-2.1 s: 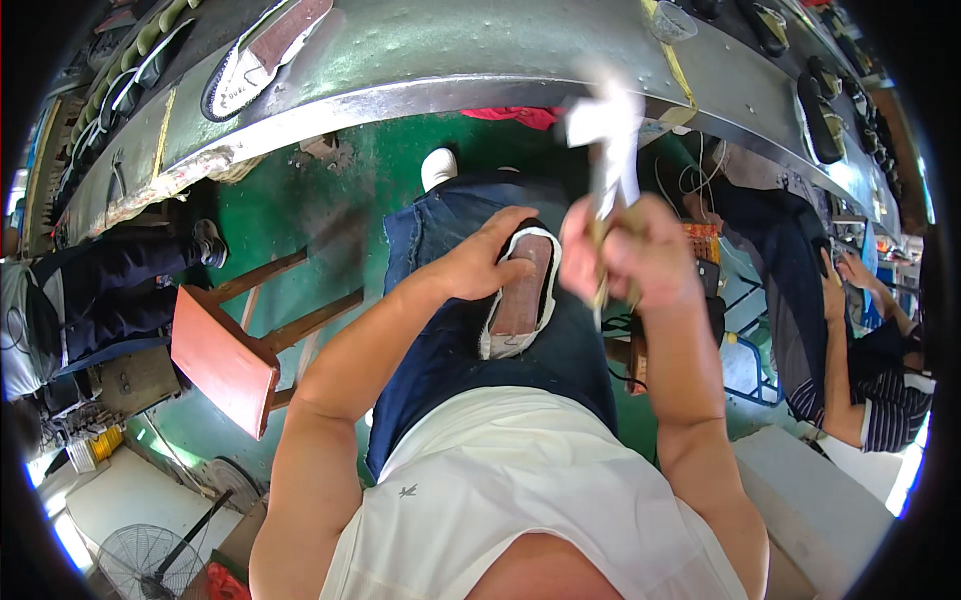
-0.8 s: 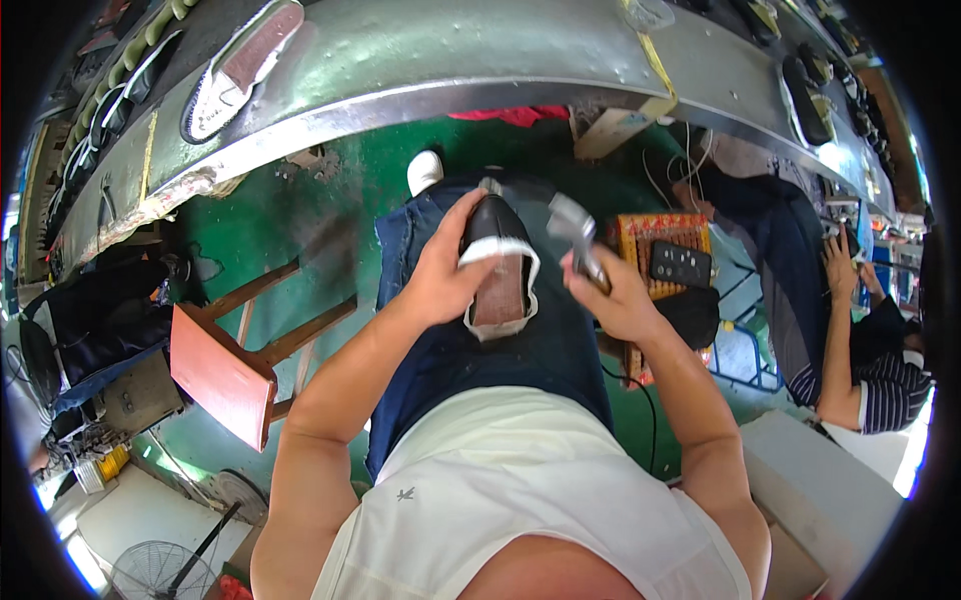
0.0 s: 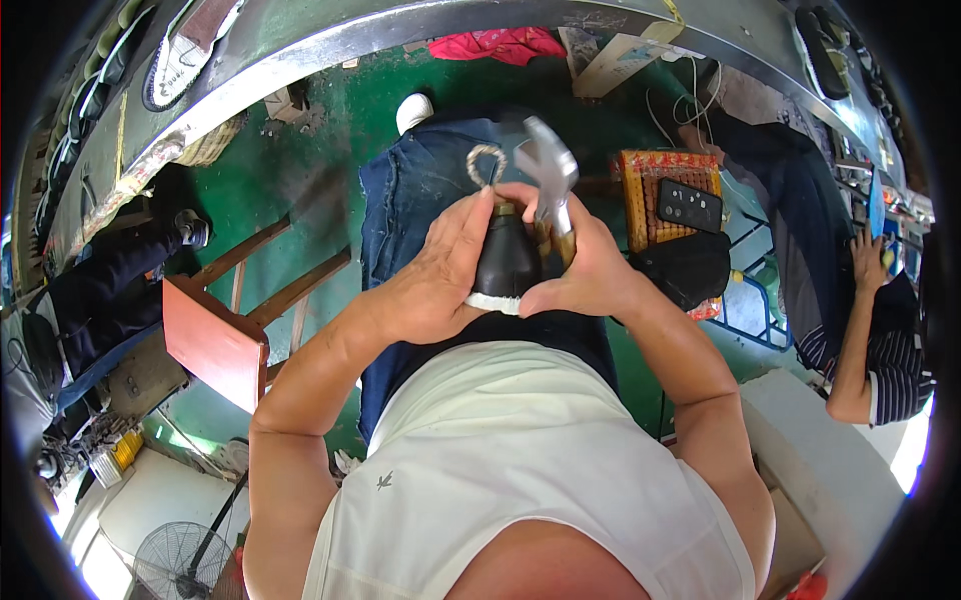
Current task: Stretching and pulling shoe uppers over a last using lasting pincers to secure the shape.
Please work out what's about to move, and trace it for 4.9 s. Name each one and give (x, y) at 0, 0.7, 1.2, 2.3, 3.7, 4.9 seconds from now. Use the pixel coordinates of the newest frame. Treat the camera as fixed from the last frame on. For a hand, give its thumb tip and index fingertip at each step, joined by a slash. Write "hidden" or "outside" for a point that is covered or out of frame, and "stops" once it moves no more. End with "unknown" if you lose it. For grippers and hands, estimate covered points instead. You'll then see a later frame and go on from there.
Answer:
metal lasting pincers: (553, 192) (546, 195) (549, 206) (516, 256) (531, 183) (594, 244)
black loafer on a last: (506, 255) (491, 232) (493, 240) (490, 227) (500, 224) (481, 245)
left hand: (497, 294)/(491, 189) (466, 207)/(476, 207) (471, 265)/(485, 224) (438, 225)/(471, 221) (495, 252)/(505, 214) (498, 152)/(486, 123)
right hand: (516, 296)/(526, 209) (508, 237)/(521, 206) (527, 256)/(526, 222) (543, 284)/(553, 269) (539, 206)/(559, 210) (589, 270)/(582, 267)

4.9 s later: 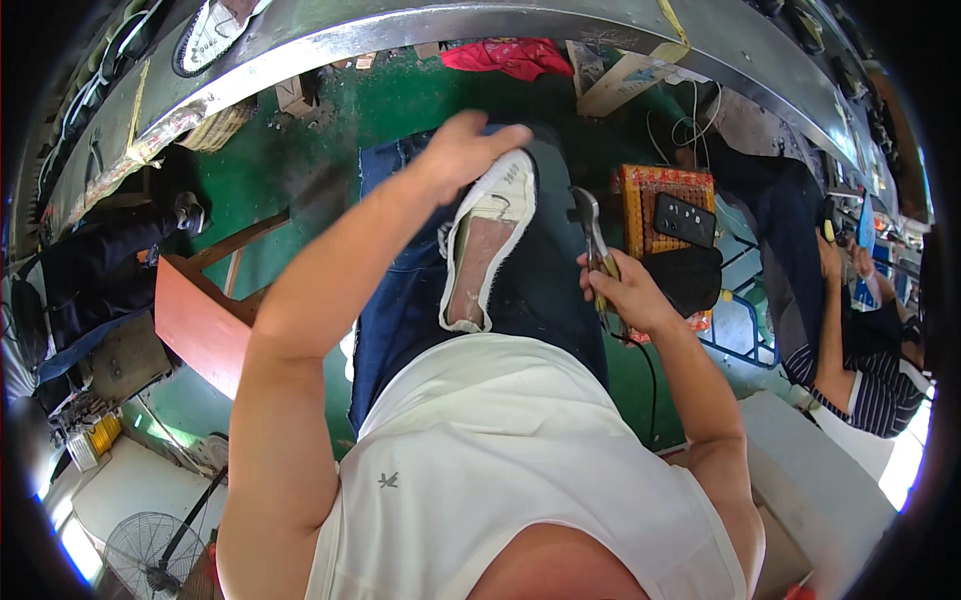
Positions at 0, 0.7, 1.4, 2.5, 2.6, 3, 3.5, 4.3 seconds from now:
metal lasting pincers: (596, 247) (530, 243) (539, 233) (550, 245) (562, 247) (534, 188) (547, 182) (574, 228)
black loafer on a last: (488, 240) (502, 240) (509, 226) (511, 229) (517, 231) (510, 234) (513, 232) (483, 216)
left hand: (512, 152)/(502, 126) (471, 227)/(476, 213) (499, 234)/(484, 188) (498, 234)/(507, 194) (505, 235)/(516, 199) (506, 236)/(520, 205) (501, 249)/(477, 191) (487, 178)/(487, 171)
right hand: (590, 272)/(583, 270) (551, 273)/(564, 264) (530, 260)/(544, 274) (545, 256)/(540, 276) (563, 260)/(557, 277) (542, 201)/(565, 226) (550, 204)/(560, 229) (578, 228)/(559, 251)

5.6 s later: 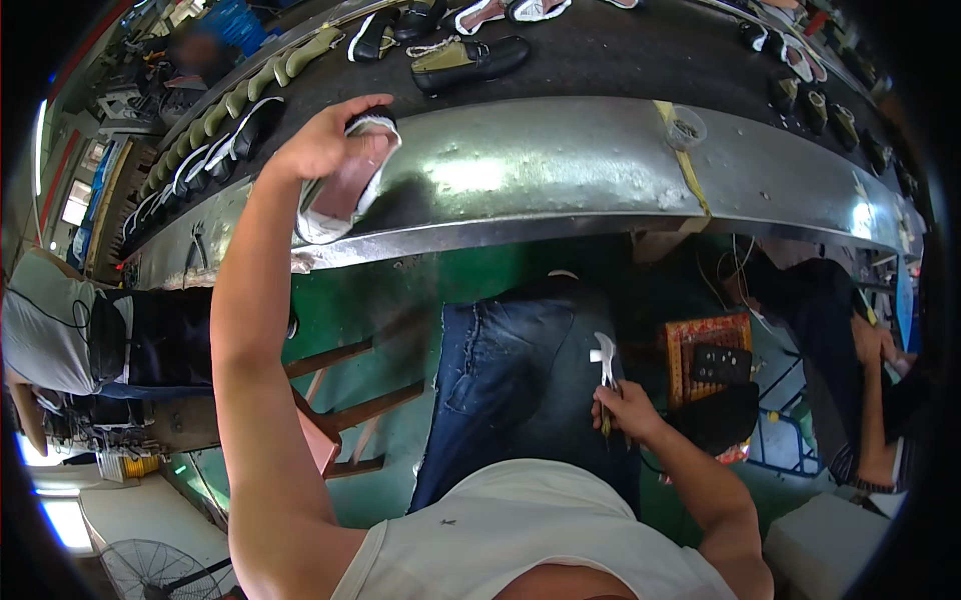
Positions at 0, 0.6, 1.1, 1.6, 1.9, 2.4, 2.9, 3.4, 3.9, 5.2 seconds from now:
metal lasting pincers: (608, 375) (568, 342) (584, 343) (573, 388) (577, 385) (566, 371) (596, 396) (582, 381) (588, 318) (585, 415)
black loafer on a last: (348, 177) (528, 393) (528, 390) (530, 392) (536, 393) (531, 387) (551, 445) (550, 439) (551, 392) (565, 389)
left hand: (387, 147)/(392, 105) (539, 372)/(531, 324) (539, 362)/(531, 321) (539, 359)/(539, 322) (539, 354)/(537, 321) (522, 344)/(527, 317) (539, 464)/(537, 400) (534, 463)/(533, 393) (541, 418)/(523, 378) (558, 434)/(534, 383)
right hand: (598, 388)/(596, 404) (549, 388)/(561, 362) (559, 383)/(571, 368) (573, 421)/(566, 419) (580, 407)/(572, 410) (564, 388)/(574, 387) (567, 427)/(566, 408) (561, 424)/(561, 396) (560, 370)/(581, 338) (622, 436)/(618, 413)

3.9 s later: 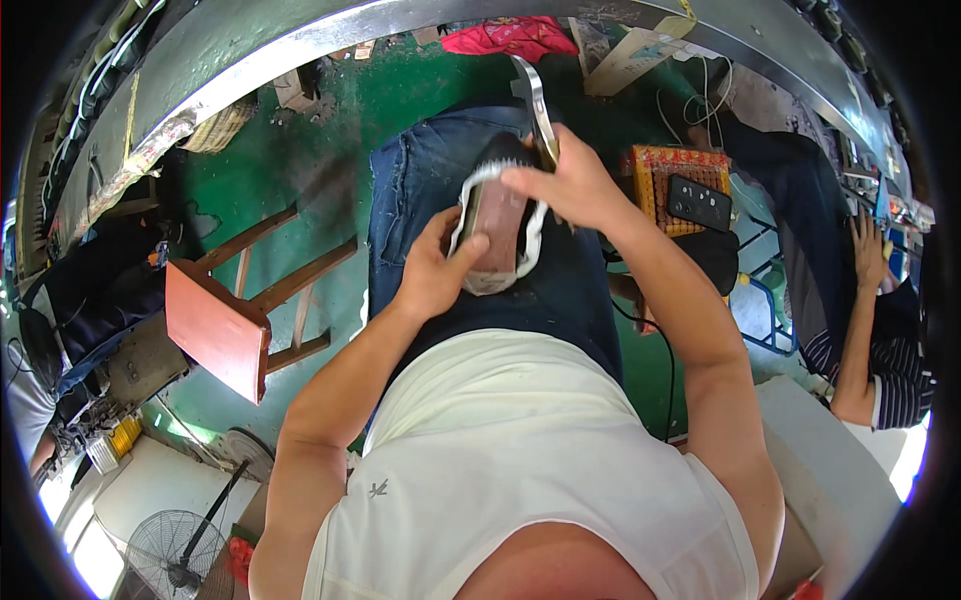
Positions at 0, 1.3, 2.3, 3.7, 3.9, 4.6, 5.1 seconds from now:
metal lasting pincers: (541, 120) (546, 243) (531, 193) (562, 210) (592, 208) (568, 234) (540, 235)
black loafer on a last: (499, 217) (515, 215) (509, 202) (511, 205) (490, 181) (520, 224) (512, 219)
left hand: (489, 250)/(461, 204) (513, 273)/(476, 212) (476, 199)/(470, 181) (512, 273)/(478, 214) (462, 232)/(439, 175) (483, 193)/(501, 192) (494, 211)/(482, 184)
right hand: (508, 184)/(532, 149) (597, 269)/(589, 241) (563, 222)/(565, 196) (567, 233)/(576, 257) (596, 228)/(586, 245) (595, 271)/(592, 256) (555, 265)/(563, 257)

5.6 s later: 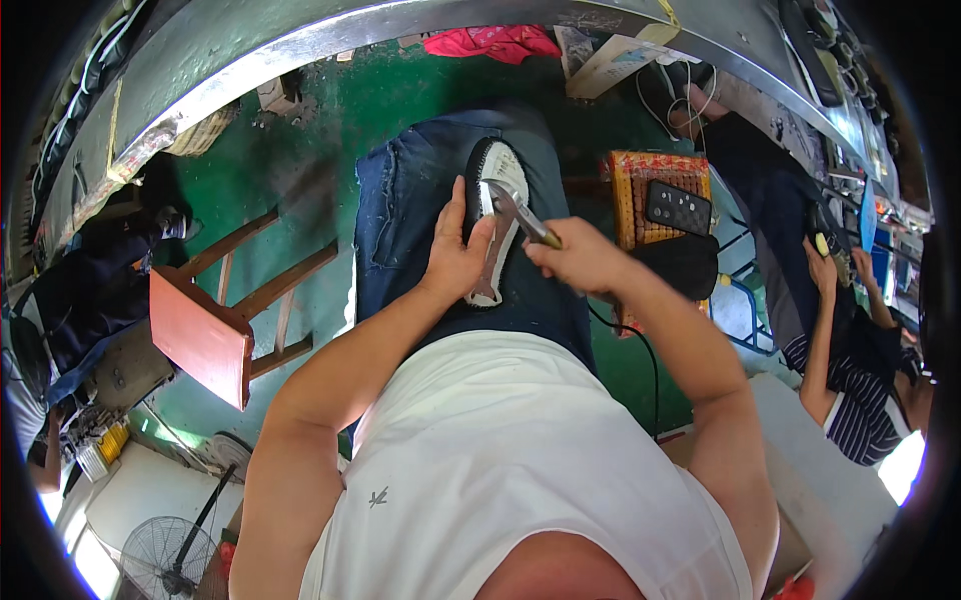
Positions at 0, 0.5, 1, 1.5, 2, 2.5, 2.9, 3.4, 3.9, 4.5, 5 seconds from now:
metal lasting pincers: (526, 219) (517, 229) (523, 182) (521, 234) (523, 243) (553, 240) (594, 101) outside outside outside (504, 226)
black loafer on a last: (494, 220) (495, 221) (496, 224) (500, 234) (497, 223) (358, 113) outside outside stops
black loafer on a last: hidden hidden hidden hidden hidden hidden hidden hidden outside outside (207, 7)
black loafer on a last: hidden hidden hidden hidden hidden hidden hidden hidden outside outside (448, 283)
left hand: (487, 225)/(454, 181) (486, 229)/(470, 179) (494, 231)/(502, 194) (487, 256)/(449, 195) (488, 278)/(458, 199) (308, 179)/(351, 87) unknown
right hand: (526, 251)/(540, 259) (510, 258)/(522, 273) (534, 189)/(545, 211) (531, 251)/(549, 249) (536, 275)/(546, 283) (558, 252)/(547, 266) (599, 151)/(589, 131) outside unknown

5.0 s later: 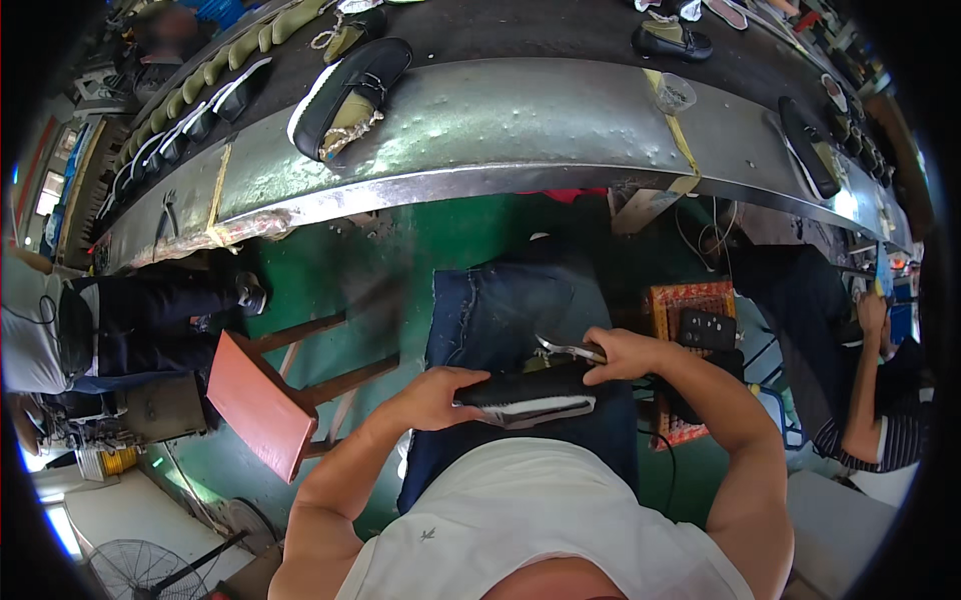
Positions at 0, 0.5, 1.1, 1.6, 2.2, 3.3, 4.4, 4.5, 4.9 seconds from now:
metal lasting pincers: (571, 351) (633, 333) (576, 341) (578, 344) (604, 342) (634, 250) (587, 384) (584, 387) (583, 378)
black loafer on a last: (526, 396) (539, 369) (539, 354) (534, 351) (567, 399) (581, 348) (566, 365) stops
left hand: (482, 409)/(487, 367) (584, 355)/(584, 315) (533, 308)/(532, 278) (524, 318)/(518, 276) (555, 429)/(559, 351) (568, 375)/(553, 320) (562, 411)/(530, 348) (562, 410)/(529, 348) (542, 398)/(531, 351)
right hand: (589, 380)/(586, 347) (634, 360)/(620, 338) (580, 377)/(574, 378) (587, 371)/(585, 365) (579, 376)/(578, 356) (595, 304)/(610, 281) (629, 385)/(610, 360) (626, 400)/(609, 380) (631, 399)/(632, 391)

